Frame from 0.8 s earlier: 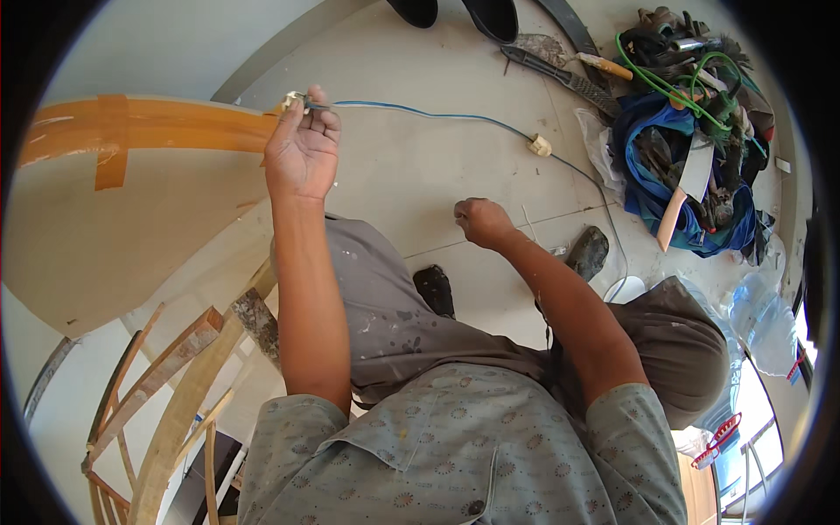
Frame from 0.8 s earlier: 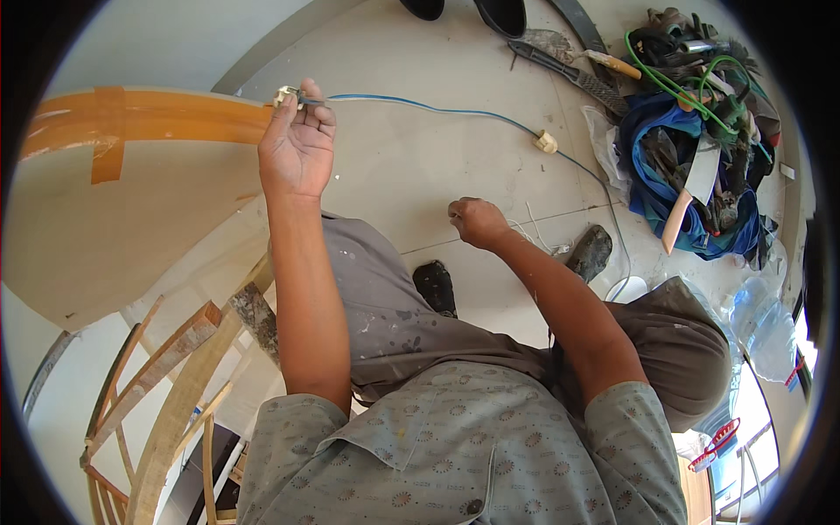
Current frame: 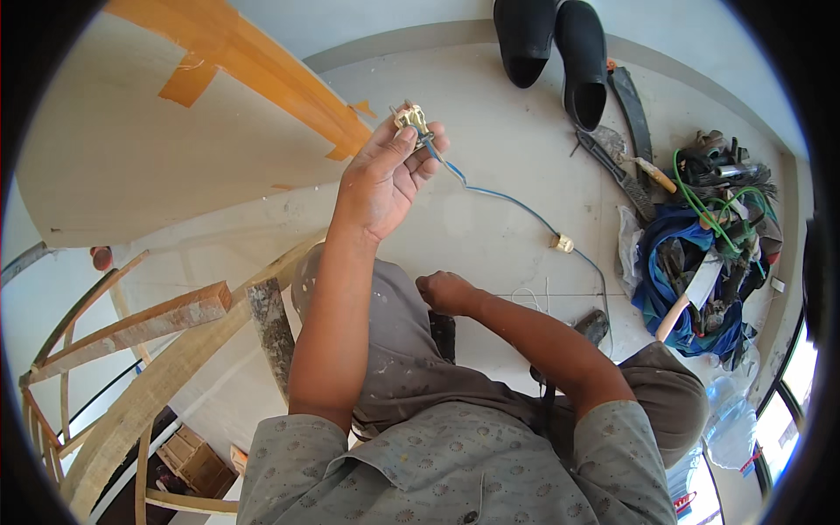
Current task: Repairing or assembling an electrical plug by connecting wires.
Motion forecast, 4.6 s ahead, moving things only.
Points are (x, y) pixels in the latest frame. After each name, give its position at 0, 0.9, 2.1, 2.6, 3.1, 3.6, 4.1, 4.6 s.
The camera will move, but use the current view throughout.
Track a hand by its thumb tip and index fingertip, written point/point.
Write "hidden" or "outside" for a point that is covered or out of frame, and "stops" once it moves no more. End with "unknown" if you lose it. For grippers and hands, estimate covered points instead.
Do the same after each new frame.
cream electrical plug with blue-grey cord: (412, 123) (619, 182) (612, 220) (566, 213) (588, 237) stops
left hand: (407, 129)/(415, 110) (590, 170)/(604, 183) (603, 223)/(603, 205) (563, 214)/(560, 211) (530, 311)/(519, 304) (542, 451)/(527, 423) (542, 448)/(531, 436) outside
right hand: (427, 297)/(427, 295) (641, 224)/(641, 207) (610, 239)/(606, 248) (579, 248)/(578, 247) (592, 316)/(590, 315) outside outside outside

